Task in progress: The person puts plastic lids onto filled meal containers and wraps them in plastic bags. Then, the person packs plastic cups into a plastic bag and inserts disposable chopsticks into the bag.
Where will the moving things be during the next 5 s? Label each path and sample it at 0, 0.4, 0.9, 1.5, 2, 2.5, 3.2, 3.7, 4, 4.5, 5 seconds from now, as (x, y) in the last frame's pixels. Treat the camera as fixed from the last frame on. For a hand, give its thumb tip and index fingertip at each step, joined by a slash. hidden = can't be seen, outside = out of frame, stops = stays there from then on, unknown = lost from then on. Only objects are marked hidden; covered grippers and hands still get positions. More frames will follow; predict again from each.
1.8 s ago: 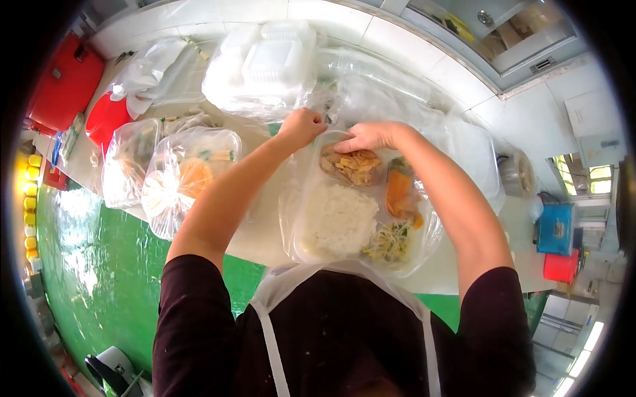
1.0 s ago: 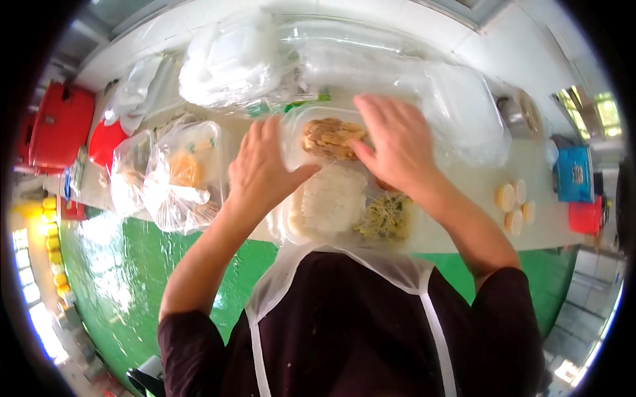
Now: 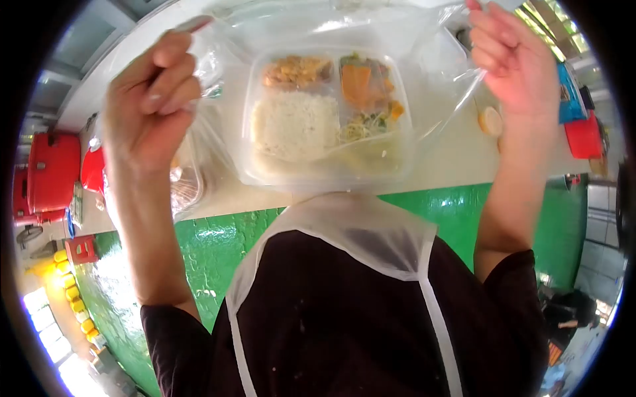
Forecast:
stack of clear lidded meal containers: (326, 117) (362, 96) (404, 103) (436, 90) (409, 100) stops
clear plastic carrier bag: (326, 109) (381, 76) (422, 84) (478, 75) (424, 95) (435, 86) (444, 71) (443, 85) (417, 87) (413, 91) (413, 91)
lidded cup of orange soup: (490, 121) (490, 121) (490, 121) (490, 121) (494, 119) (489, 121) (403, 60) (404, 69) (404, 69) (413, 75) (396, 56)
lidded cup of pinkish-orange soup: (508, 147) (508, 147) (508, 147) (508, 147) (508, 147) (508, 147) (508, 147) (508, 147) (504, 145) (558, 108) (428, 66)
left hand: (163, 38)/(205, 16) (267, 14)/(291, 14) outside/(432, 5) outside/(388, 1) outside outside/(354, 6) (382, 4)/(377, 9) (377, 14)/(357, 13) (335, 30)/outside (417, 97)/(419, 55) (403, 77)/(394, 33)
right hand: (492, 10)/(472, 8) (493, 31)/(483, 32) (502, 41)/(489, 44) (525, 50)/(511, 45) (494, 133)/(493, 102) (491, 131)/(489, 107) (418, 79)/(387, 32) (554, 80)/(556, 74) (496, 153)/(501, 144) (564, 124)/(565, 84) (441, 92)/(433, 46)

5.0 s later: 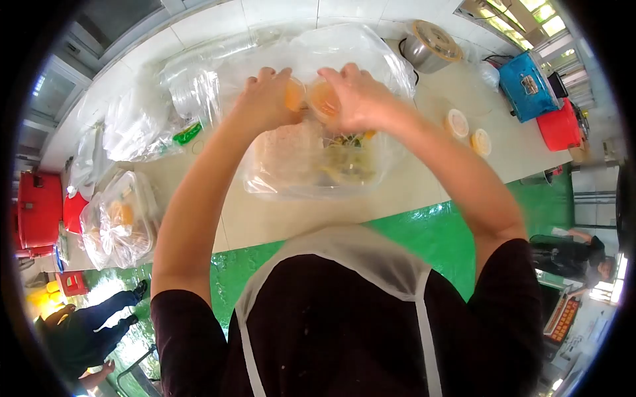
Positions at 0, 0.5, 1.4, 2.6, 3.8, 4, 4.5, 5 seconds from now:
stack of clear lidded meal containers: (316, 149) (316, 149) (316, 149) (316, 149) (316, 149) (390, 169) (398, 178) (392, 156)
clear plastic carrier bag: (316, 139) (316, 139) (316, 139) (316, 139) (342, 138) (407, 154) (413, 169) (400, 147)
lidded cup of orange soup: (291, 95) (288, 96) (288, 96) (288, 96) (288, 96) (306, 96) (348, 99) (383, 103)
lidded cup of pinkish-orange soup: (324, 99) (340, 101) (340, 101) (340, 101) (413, 108) (425, 110) hidden hidden
lidded cup of reddish-orange soup: (456, 124) (456, 124) (476, 135) (295, 151) (377, 172) (428, 158) hidden hidden
lidded cup of yellow soup: (480, 142) (480, 142) (479, 151) (332, 157) (416, 163) (449, 155) hidden hidden
left hand: (297, 118)/(286, 70) (353, 91)/(356, 44) (474, 143)/(477, 134) (297, 172)/(293, 120) (319, 42)/(329, 55) (442, 51)/(443, 80) (495, 105)/(460, 122) (255, 154)/(253, 147)
right hand: (333, 129)/(324, 74) (472, 129)/(477, 105) (483, 161)/(490, 139) (341, 183)/(324, 123) (411, 80)/(416, 65) (457, 72)/(456, 86) (466, 107)/(457, 100) (459, 105)/(451, 96)

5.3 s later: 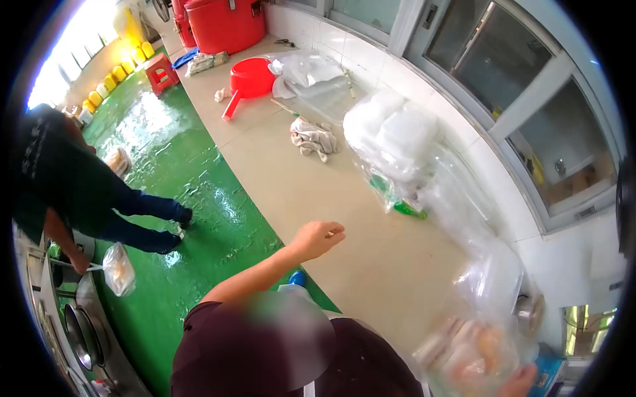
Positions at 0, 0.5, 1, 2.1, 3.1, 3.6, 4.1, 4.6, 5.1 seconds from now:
wrapped pair of chopsticks: (349, 83) (349, 83) (346, 76) (325, 148) (456, 242) (407, 190) (329, 123) (396, 205) (247, 105)
wrapped pair of chopsticks: (290, 110) (290, 110) (290, 110) (291, 110) hidden hidden (331, 132) (402, 210) (253, 110)
bag of white foam boxes: (391, 137) (391, 137) (391, 137) (391, 137) (351, 103) (351, 99) (346, 104) stops
sleeve of clear plastic cups: (452, 203) (452, 203) (452, 203) (452, 203) (452, 203) (413, 131) (409, 138) stops
left hand: (342, 236)/(342, 231) (278, 161)/(278, 153) (234, 95)/(229, 80) (287, 106)/(296, 104) (296, 111)/(298, 112) (291, 111)/(295, 111) (321, 108)/(323, 107) (206, 117)/(206, 111) (196, 57)/(198, 56)
right hand: (529, 354)/(533, 352) (449, 167)/(449, 148) (348, 84)/(357, 83) (323, 159)/(327, 156) (453, 234)/(452, 236) (396, 106)/(393, 107) (326, 135)/(322, 136) (376, 214)/(379, 217) (238, 111)/(239, 112)

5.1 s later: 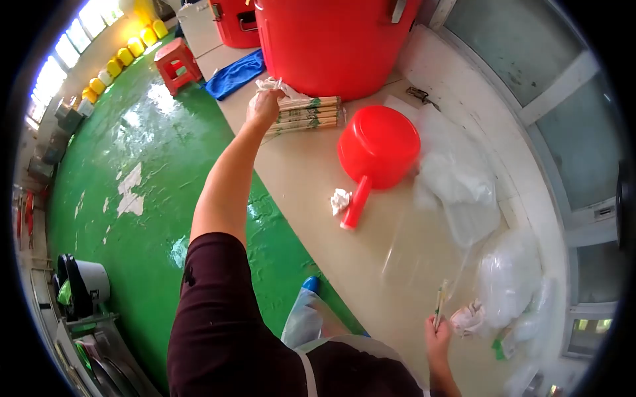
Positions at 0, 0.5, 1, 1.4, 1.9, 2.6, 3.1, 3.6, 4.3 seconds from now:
wrapped pair of chopsticks: (438, 308) (429, 266) (455, 269) (557, 300) outside outside outside outside outside
wrapped pair of chopsticks: (440, 309) (426, 271) (447, 272) (542, 290) (524, 392) outside outside outside outside
plastic pack of disposable chopsticks: (303, 114) (312, 123) (315, 126) (302, 125) (302, 125) hidden hidden hidden hidden
bunch of wrapped chopsticks: hidden (321, 106) (329, 59) (510, 143) (509, 378) outside outside (499, 391) outside
left hand: (277, 100)/(281, 97) (302, 117)/(297, 108) (329, 79)/(325, 77) (536, 151)/(528, 165) (503, 387)/(502, 385) outside outside (503, 396)/(511, 389) unknown
right hand: (429, 321)/(430, 323) (417, 287)/(417, 292) (434, 291)/(434, 294) (521, 300)/(516, 301) (510, 390)/(505, 391) outside outside outside outside

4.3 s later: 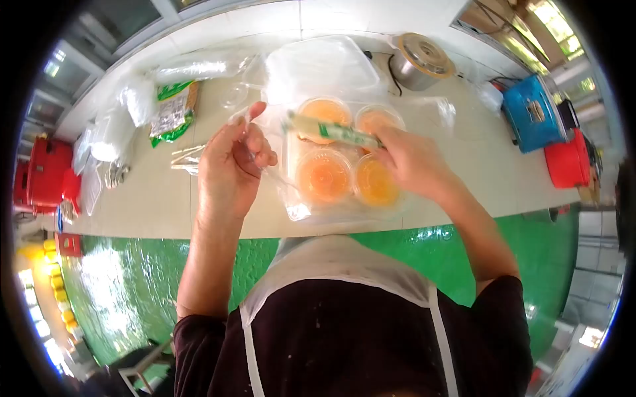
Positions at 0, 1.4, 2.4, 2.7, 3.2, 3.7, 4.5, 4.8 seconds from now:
stack of clear lidded meal containers: (340, 167) (340, 167) (335, 180) (345, 173) (358, 173) stops
clear plastic carrier bag: (340, 161) (363, 169) (314, 169) (336, 160) (407, 171) (397, 185) (399, 178) (393, 178)
lidded cup of orange soup: (323, 117) (323, 117) (316, 124) (325, 125) (333, 128) stops
lidded cup of pinkish-orange soup: (379, 123) (379, 123) (373, 130) (378, 133) (382, 138) stops
lidded cup of reddish-orange soup: (324, 176) (324, 176) (323, 195) (333, 199) (345, 203) stops
lidded cup of yellow soup: (378, 181) (378, 181) (377, 202) (385, 201) (396, 203) stops
wrapped pair of chopsticks: (333, 131) (399, 172) (343, 167) (347, 166) (367, 166) (367, 166) hidden hidden
bunch of wrapped chopsticks: (191, 159) (191, 159) (197, 156) (180, 89) (491, 70) (402, 159) hidden hidden
left hand: (238, 122)/(263, 109) (365, 150)/(365, 157) (200, 146)/(203, 142) (180, 102)/(179, 94) (367, 87)/(332, 37) (374, 165)/(373, 163) (363, 213)/(379, 159) (392, 204)/(379, 147)
right hand: (377, 153)/(380, 139) (455, 134)/(450, 145) (369, 154)/(363, 143) (400, 136)/(390, 130) (479, 123)/(460, 117) (455, 153)/(450, 146) (392, 198)/(370, 194) (381, 218)/(359, 192)

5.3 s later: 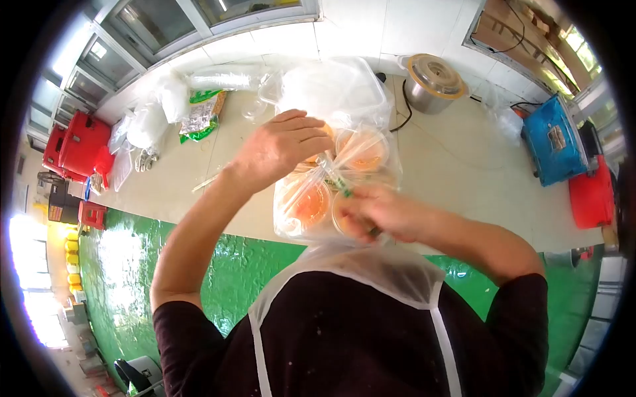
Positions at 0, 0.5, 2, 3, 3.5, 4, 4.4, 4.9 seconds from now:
pair of chopsticks in green-printed wrapper: (340, 187) (334, 153) (342, 157) (339, 171) (320, 200) (332, 178) (327, 197) (331, 178)
left hand: (312, 148)/(329, 139) (314, 185)/(311, 182) (320, 182)/(312, 181) (316, 176)/(316, 173) (342, 157)/(347, 148) (308, 193)/(307, 186) (344, 159)/(355, 153) (299, 187)/(302, 179)
right hand: (339, 207)/(344, 218) (350, 175)/(354, 155) (312, 219)/(304, 205) (380, 174)/(378, 162) (350, 166)/(345, 166) (368, 166)/(365, 162) (353, 185)/(346, 178) (369, 175)/(366, 169)

